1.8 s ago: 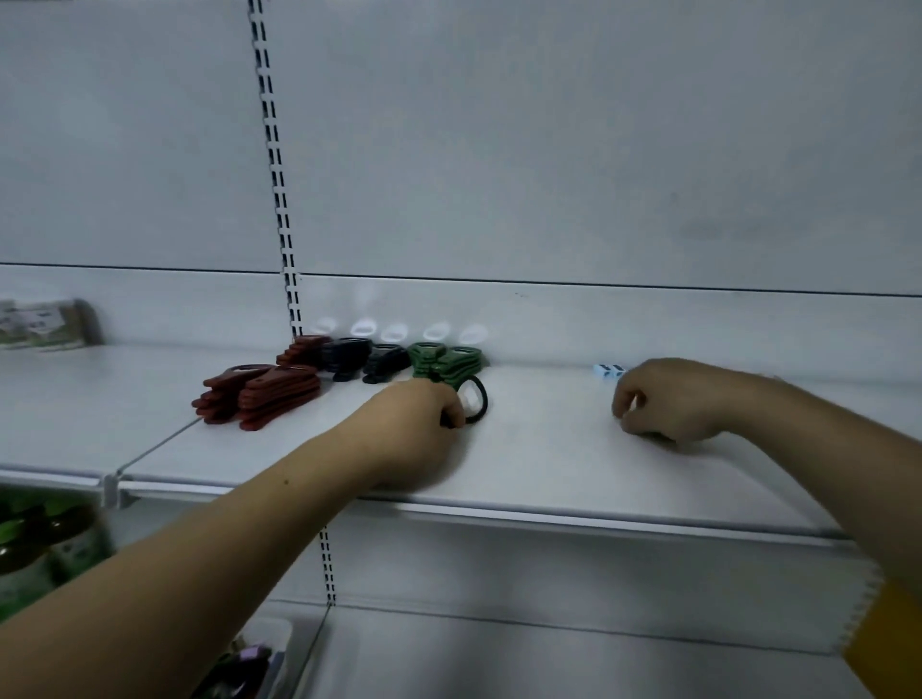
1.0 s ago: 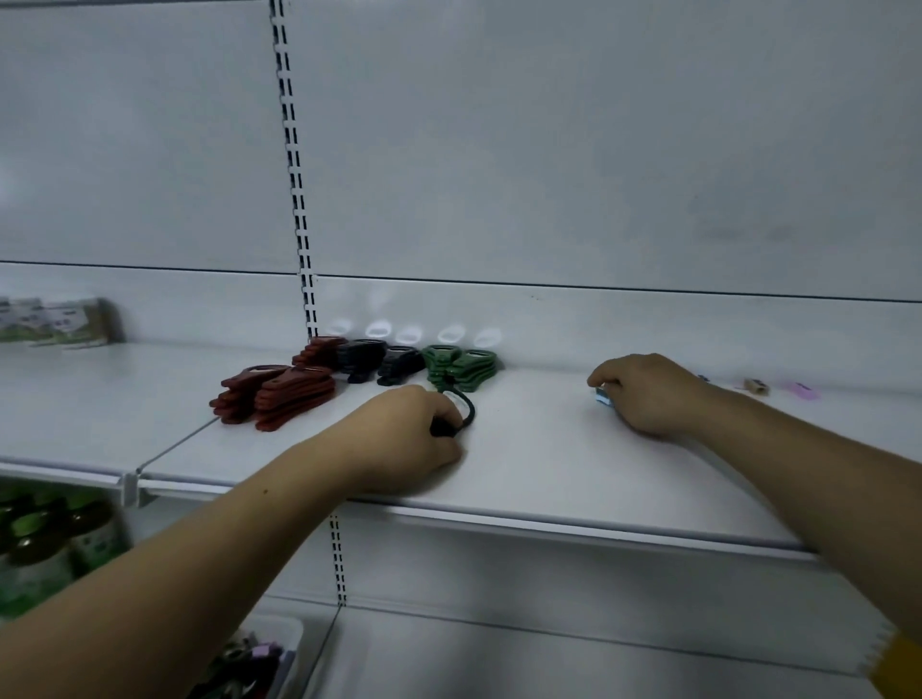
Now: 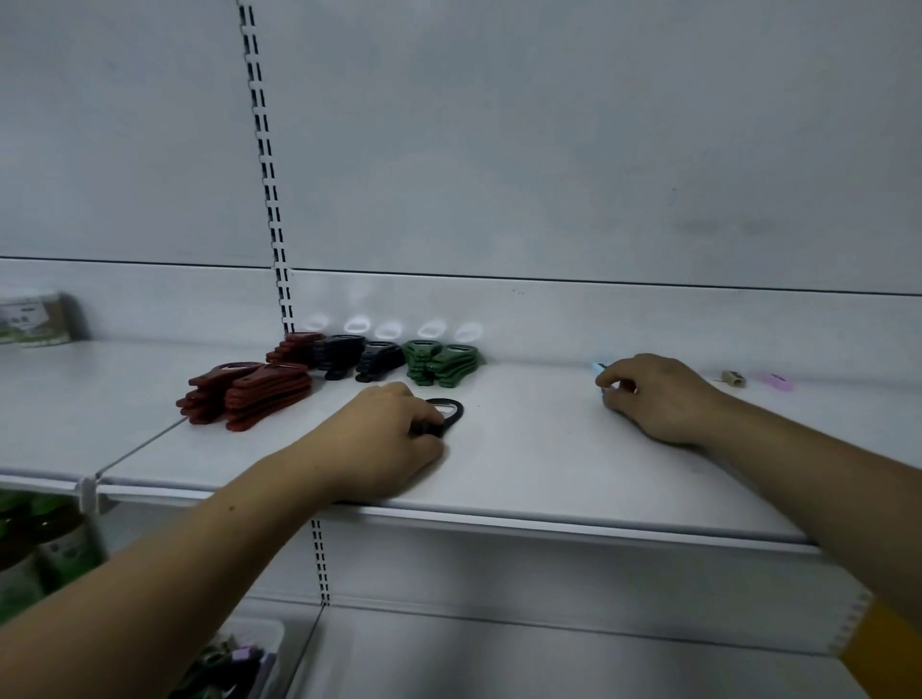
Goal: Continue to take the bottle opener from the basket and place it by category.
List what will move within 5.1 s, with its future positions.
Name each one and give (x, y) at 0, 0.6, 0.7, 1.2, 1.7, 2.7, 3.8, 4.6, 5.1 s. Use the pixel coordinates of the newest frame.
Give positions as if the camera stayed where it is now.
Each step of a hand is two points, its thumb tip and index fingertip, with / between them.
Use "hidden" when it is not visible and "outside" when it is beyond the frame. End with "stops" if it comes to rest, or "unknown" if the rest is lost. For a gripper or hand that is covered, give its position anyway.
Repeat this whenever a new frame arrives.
black bottle opener: (439, 415) (439, 416) (440, 415) (443, 412) (439, 410) (380, 343) (374, 349) hidden hidden
small light blue pencil sharpener: (600, 395) (606, 398) (599, 397) (586, 372) stops
left hand: (445, 433)/(450, 425) (445, 432)/(453, 423) (444, 432)/(452, 423) (444, 430)/(460, 423) (411, 420)/(426, 410) (378, 356)/(372, 353) (374, 351)/(362, 355) (429, 434)/(428, 382) outside/(267, 650)
right hand: (605, 387)/(597, 381) (614, 382)/(607, 380) (607, 392)/(597, 391) (594, 366)/(585, 362) (446, 399)/(456, 394) (409, 444)/(412, 402) (408, 443)/(413, 402) (479, 359)/(512, 325) (320, 537)/(352, 436)

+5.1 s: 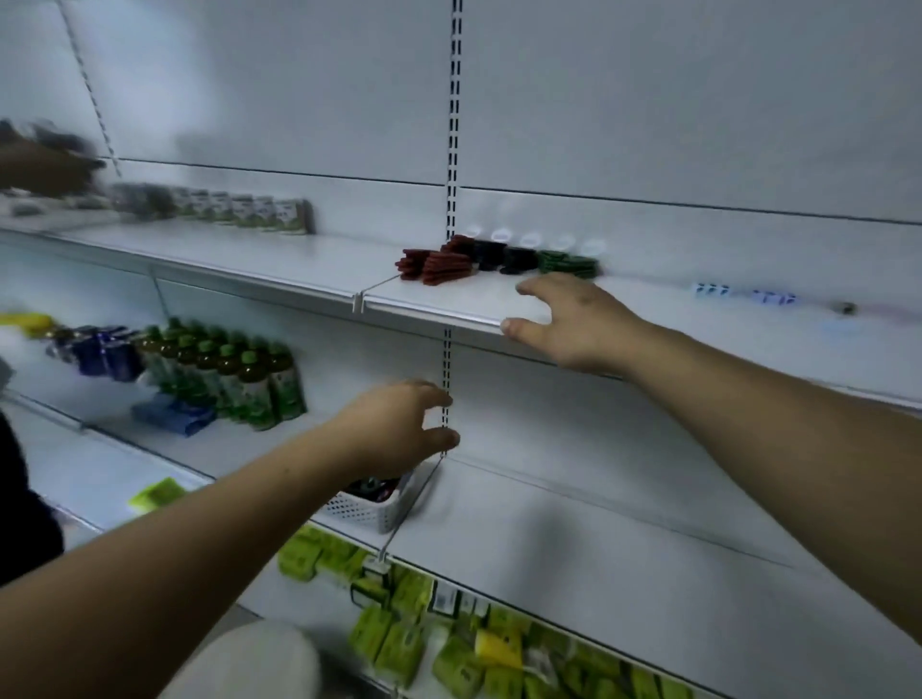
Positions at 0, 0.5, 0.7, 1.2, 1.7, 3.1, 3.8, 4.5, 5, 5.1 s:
bunch of black and red bottle openers: hidden hidden hidden hidden (341, 464) (350, 467) (334, 441) (327, 436) (317, 439) (316, 436)
bunch of mixed-colour bottle openers: hidden hidden hidden hidden (357, 468) (361, 473) (364, 456) (367, 452) stops
left hand: (463, 429)/(457, 388) (379, 515)/(381, 488) (340, 521)/(348, 496) (307, 489)/(314, 470) (343, 485)/(342, 449) (340, 488)/(358, 455) (334, 457)/(333, 451) (328, 451)/(326, 447) (315, 451)/(315, 447) (318, 448)/(316, 443)
right hand: (500, 320)/(514, 281) (378, 414)/(405, 367) (346, 432)/(386, 395) (341, 458)/(371, 437) (346, 492)/(368, 448) (353, 486)/(362, 457) (362, 465)/(366, 449) (363, 464)/(365, 445) stops

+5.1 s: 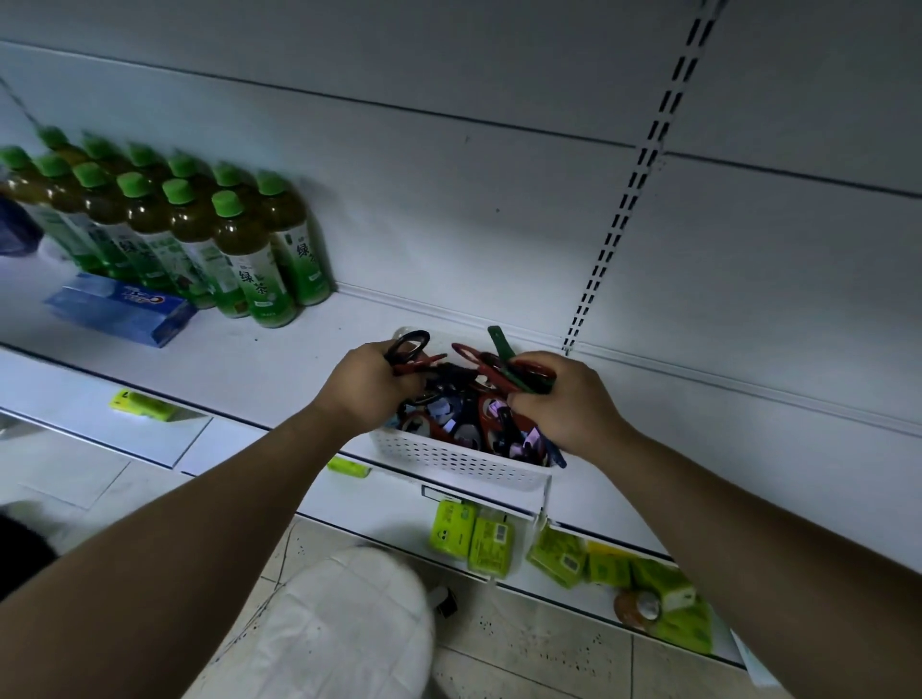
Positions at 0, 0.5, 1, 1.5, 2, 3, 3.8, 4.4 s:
bunch of black and red bottle openers: (412, 356) (421, 310) (667, 363) hidden hidden hidden outside hidden
bunch of mixed-colour bottle openers: (511, 372) (537, 311) (888, 411) hidden hidden hidden outside hidden
left hand: (424, 379)/(425, 375) (442, 329)/(442, 322) (679, 389)/(690, 405) unknown
right hand: (510, 396)/(504, 361) (527, 338)/(522, 294) (836, 442)/(864, 380) unknown

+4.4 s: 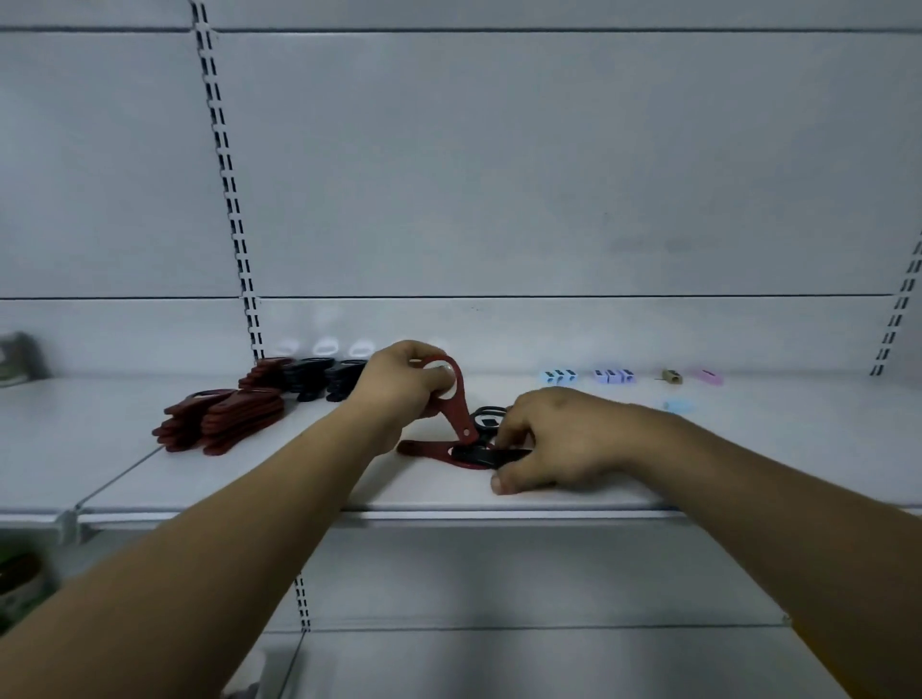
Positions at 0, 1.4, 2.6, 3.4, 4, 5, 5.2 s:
stack of red bottle openers: (452, 401) (429, 374) (458, 382) (473, 385) (479, 379) (549, 373) (515, 370)
black bottle opener: (487, 455) (508, 463) stops
left hand: (448, 376)/(445, 361) (426, 376)/(428, 362) (436, 370)/(448, 365) (450, 372)/(463, 359) (458, 362)/(462, 351) (528, 347)/(538, 358) (501, 362)/(501, 351)
right hand: (486, 479)/(493, 455) (454, 355)/(462, 345) (520, 423)/(529, 414) (543, 442)/(542, 411) (539, 380)/(539, 393) (567, 361)/(580, 352) (552, 396)/(563, 376)

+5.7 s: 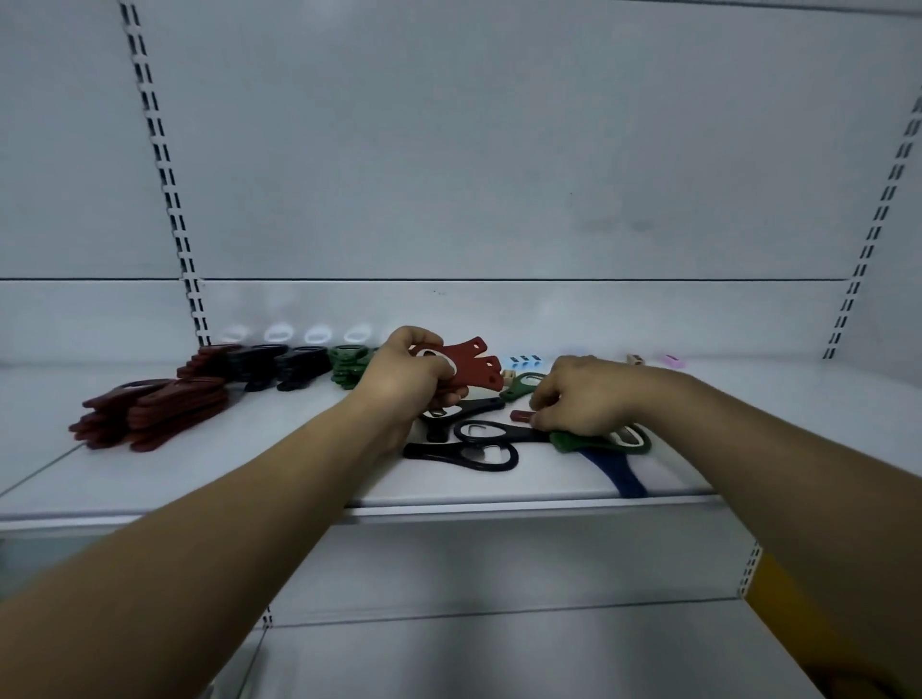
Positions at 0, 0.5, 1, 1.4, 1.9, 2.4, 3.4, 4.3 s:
stack of red bottle openers: (462, 366) (448, 361) (418, 364) (308, 395) (287, 414) (234, 412) (208, 417) (223, 418)
left hand: (446, 370)/(442, 346) (417, 364)/(436, 346) (385, 356)/(397, 340) (295, 372)/(309, 376) (221, 421)/(217, 428) (134, 440)/(126, 359) (140, 410)/(172, 372) (442, 422)/(446, 397)
right hand: (528, 411)/(527, 414) (504, 350)/(500, 333) (411, 372)/(420, 311) (317, 397)/(306, 360) (285, 416)/(310, 409) (204, 437)/(248, 433) (168, 432)/(190, 390) (464, 417)/(458, 411)

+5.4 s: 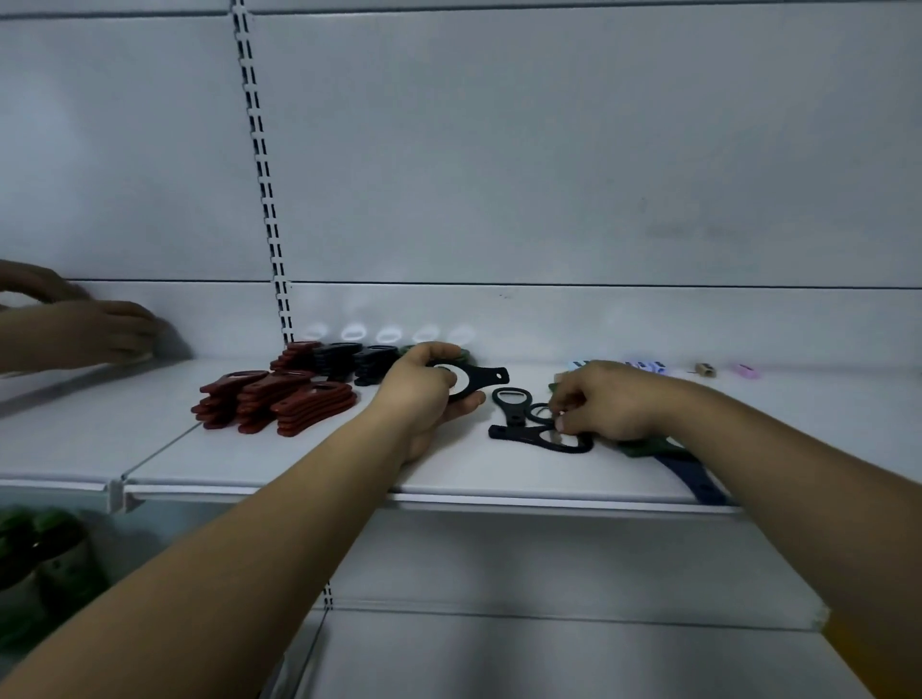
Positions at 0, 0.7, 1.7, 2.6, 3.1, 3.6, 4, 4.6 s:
stack of black bottle openers: (468, 378) (482, 389) (485, 376) (527, 366) (539, 387) (530, 384) stops
black bottle opener: (542, 437) (542, 437) (542, 437) (533, 364) hidden hidden hidden hidden
black bottle opener: (623, 415) (623, 415) (623, 415) (623, 415) (623, 415) (618, 425) (610, 408) (530, 385)
left hand: (452, 383)/(466, 358) (484, 372)/(492, 365) (473, 361)/(479, 357) (515, 350)/(516, 343) (519, 362)/(525, 362) (505, 364)/(514, 354) (498, 367)/(510, 359) (499, 373)/(501, 356)
right hand: (554, 423)/(554, 419) (495, 375)/(491, 360) (517, 375)/(502, 372) (539, 344)/(564, 360) (644, 413)/(637, 382) (638, 431)/(650, 429) (643, 429)/(649, 422) (532, 397)/(525, 370)

